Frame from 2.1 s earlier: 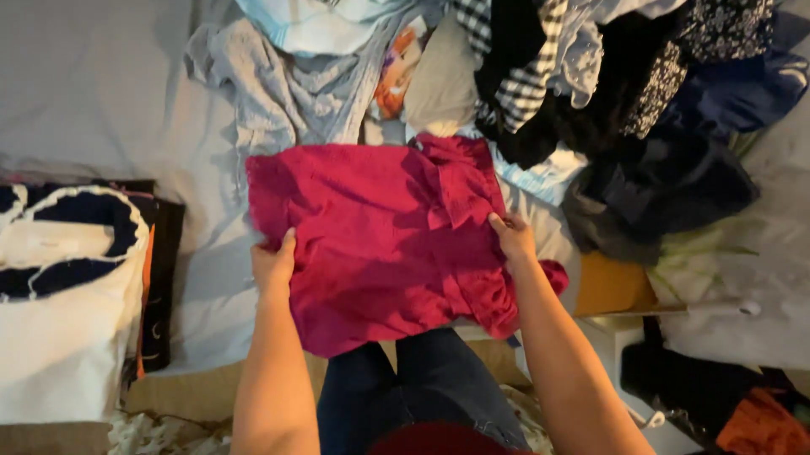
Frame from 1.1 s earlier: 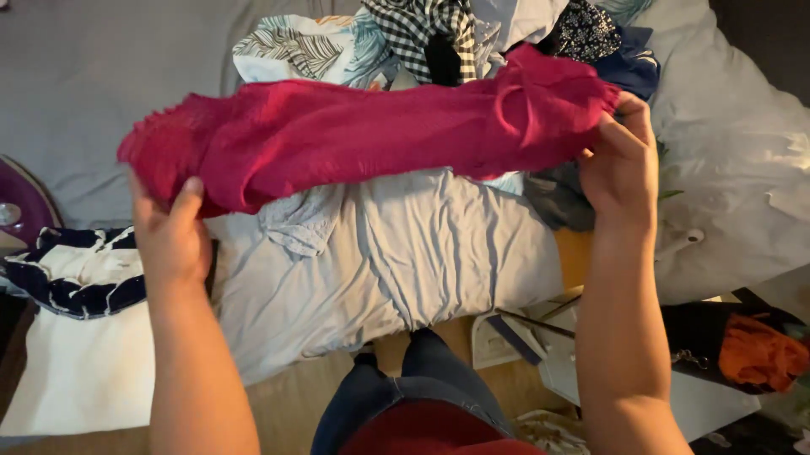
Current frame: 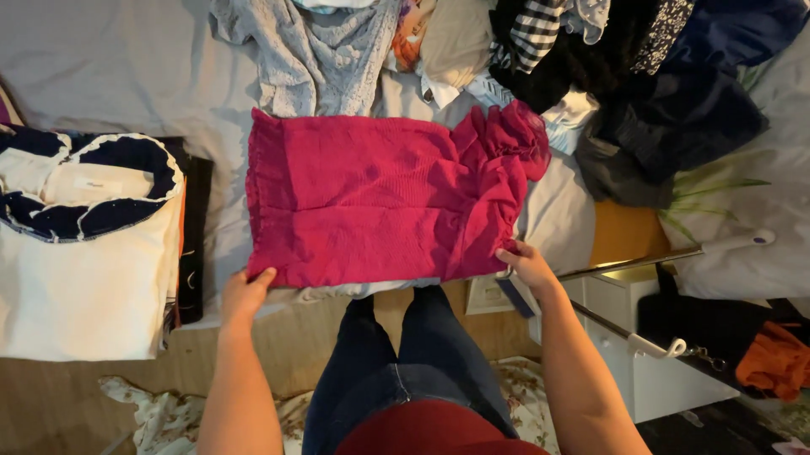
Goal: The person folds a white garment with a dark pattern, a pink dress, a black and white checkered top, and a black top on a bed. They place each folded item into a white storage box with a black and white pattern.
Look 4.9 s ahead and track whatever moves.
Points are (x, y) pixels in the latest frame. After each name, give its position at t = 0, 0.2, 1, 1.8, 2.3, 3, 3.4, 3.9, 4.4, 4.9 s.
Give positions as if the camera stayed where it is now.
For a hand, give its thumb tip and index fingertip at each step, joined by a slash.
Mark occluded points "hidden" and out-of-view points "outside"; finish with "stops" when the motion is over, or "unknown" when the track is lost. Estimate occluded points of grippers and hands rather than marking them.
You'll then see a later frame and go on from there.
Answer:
pink ruffled dress: (386, 198) (389, 204) (380, 205) (372, 204) (373, 206) (373, 208) (372, 206) (374, 204) (372, 212) (383, 207)
left hand: (273, 270)/(260, 270) (270, 279)/(249, 269) (345, 240)/(348, 207) (433, 261)/(442, 256) (434, 270)/(449, 261) (381, 272)/(388, 247) (301, 268)/(301, 239) (277, 262)/(260, 247) (253, 259)/(245, 256) (266, 251)/(246, 245)
right hand: (498, 250)/(497, 246) (497, 260)/(497, 256) (481, 202)/(504, 191) (481, 225)/(509, 201) (509, 248)/(521, 231) (453, 272)/(430, 251) (433, 235)/(427, 211) (449, 264)/(459, 225) (471, 267)/(481, 255) (485, 249)/(494, 238)

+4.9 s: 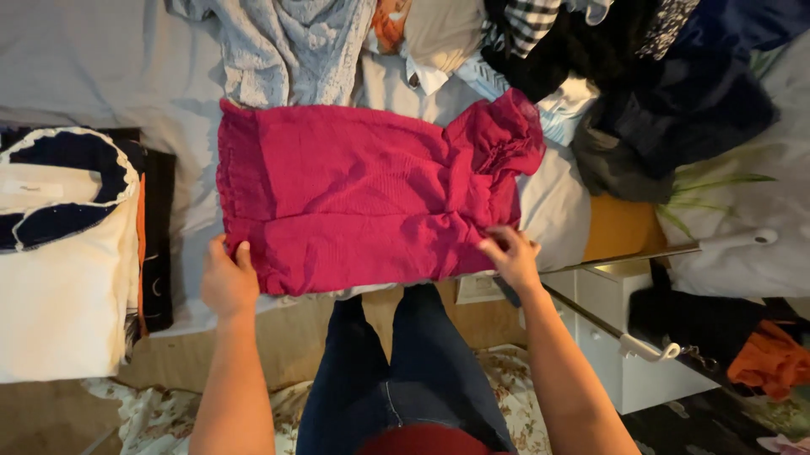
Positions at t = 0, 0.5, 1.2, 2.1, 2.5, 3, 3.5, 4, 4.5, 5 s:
pink ruffled dress: (373, 198) (375, 182) (366, 181) (370, 213) (370, 212) (372, 223) (371, 217) (384, 206) (381, 210) (373, 198)
left hand: (245, 244)/(222, 238) (348, 144)/(346, 136) (364, 156)/(363, 148) (289, 208)/(291, 195) (278, 205)/(281, 177) (274, 230)/(283, 210) (277, 216)/(283, 201) (428, 244)/(438, 215) (497, 254)/(513, 227) (453, 230)/(446, 214)
right hand: (480, 244)/(490, 232) (523, 116)/(548, 102) (480, 152)/(482, 145) (478, 194)/(462, 172) (469, 204)/(453, 183) (463, 208)/(453, 199) (471, 206)/(454, 195) (504, 178)/(469, 170) (511, 177)/(482, 192) (441, 186)/(435, 178)

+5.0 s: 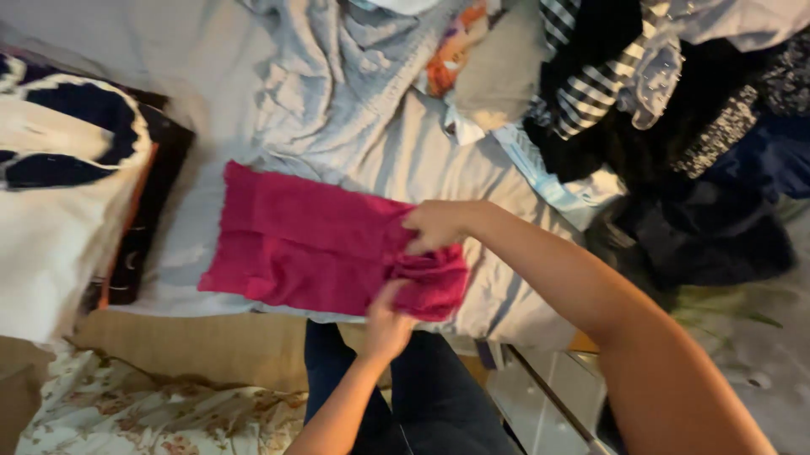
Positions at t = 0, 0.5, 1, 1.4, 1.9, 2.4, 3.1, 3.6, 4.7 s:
pink ruffled dress: (339, 248) (301, 250) (310, 250) (313, 248) (329, 227) (349, 236) (339, 227) (334, 218) (326, 217)
left hand: (415, 304)/(413, 284) (278, 291)/(284, 272) (293, 308)/(296, 304) (319, 300)/(319, 305) (275, 264)/(271, 246) (309, 281)/(288, 272) (305, 209)/(276, 175) (318, 212)/(316, 194) (292, 204)/(260, 194)
right hand: (412, 258)/(411, 244) (309, 225)/(299, 193) (316, 217)/(320, 181) (330, 238)/(344, 189) (381, 229)/(384, 220) (399, 260)/(422, 248) (379, 206)/(398, 173) (352, 204)/(351, 188) (367, 201)/(399, 187)

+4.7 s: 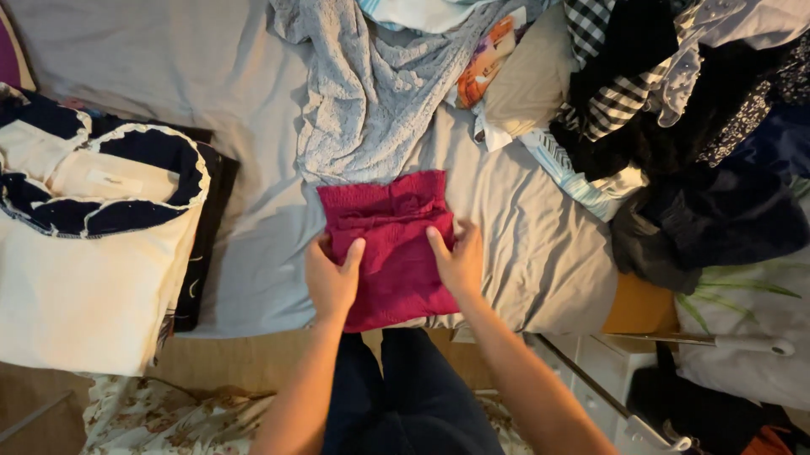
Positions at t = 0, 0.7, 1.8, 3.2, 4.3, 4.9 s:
pink ruffled dress: (390, 253) (386, 255) (167, 212) (167, 209) (146, 207) (106, 173)
left hand: (363, 244)/(329, 234) (346, 261)/(316, 258) outside outside outside (248, 340)/(269, 307)
right hand: (426, 235)/(454, 221) (429, 250)/(466, 236) (49, 328)/(98, 282) (10, 232)/(6, 185) (18, 263)/(9, 218) (299, 400)/(303, 375)

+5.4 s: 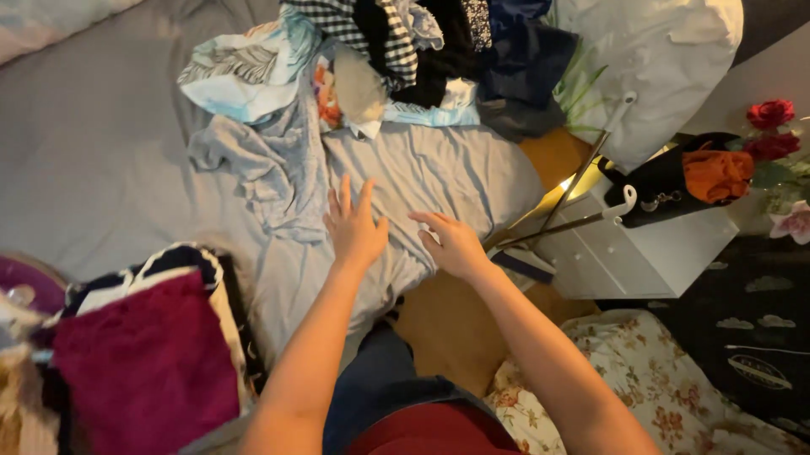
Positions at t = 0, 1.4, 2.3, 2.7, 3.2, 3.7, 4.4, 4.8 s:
black and white checkered top: (367, 38) (365, 114) (364, 215) (358, 224) (292, 243) (260, 132) (333, 173) (347, 228)
left hand: (384, 221)/(372, 181) (338, 40)/outside (324, 275)/(302, 280) (301, 262)/(295, 266) (186, 231)/(181, 219) (318, 85)/(298, 30) (295, 231)/(298, 229) (329, 282)/(323, 280)
right hand: (421, 235)/(412, 215) (412, 149)/(400, 131) (443, 177)/(456, 153) (395, 180)/(376, 168) (316, 197)/(295, 184) (389, 119)/(379, 126) (442, 199)/(444, 196) (446, 226)/(462, 206)

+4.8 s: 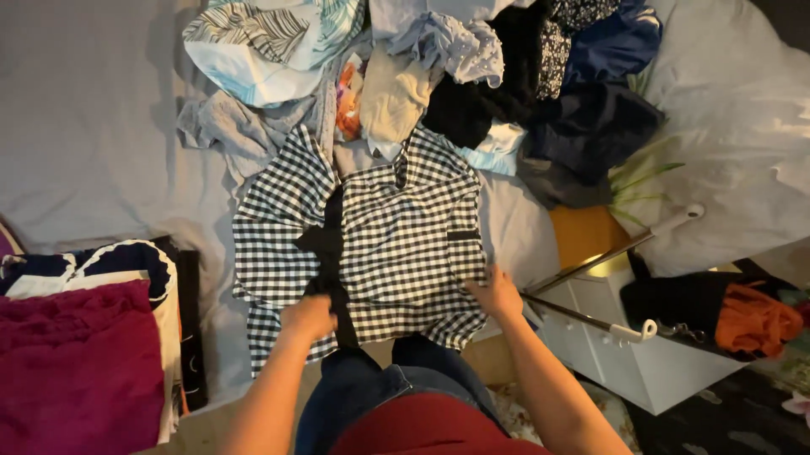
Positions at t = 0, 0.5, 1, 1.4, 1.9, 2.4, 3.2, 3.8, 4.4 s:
black and white checkered top: (363, 253) (364, 255) (361, 258) (364, 260) (375, 271) (375, 281) (393, 167) (350, 258) (351, 248)
left hand: (331, 317)/(325, 310) (304, 238)/(299, 233) (273, 225)/(228, 227) (270, 258)/(254, 285) (280, 288)/(260, 288) (239, 246)/(250, 245) (174, 217)/(172, 185) (246, 371)/(254, 360) (301, 299)/(304, 283)
right hand: (466, 288)/(488, 270) (442, 235)/(454, 226) (456, 189)/(477, 176) (463, 206)/(470, 211) (501, 230)/(501, 234) (533, 226)/(536, 234) (638, 163)/(624, 170) (484, 279)/(489, 280) (439, 253)/(446, 233)

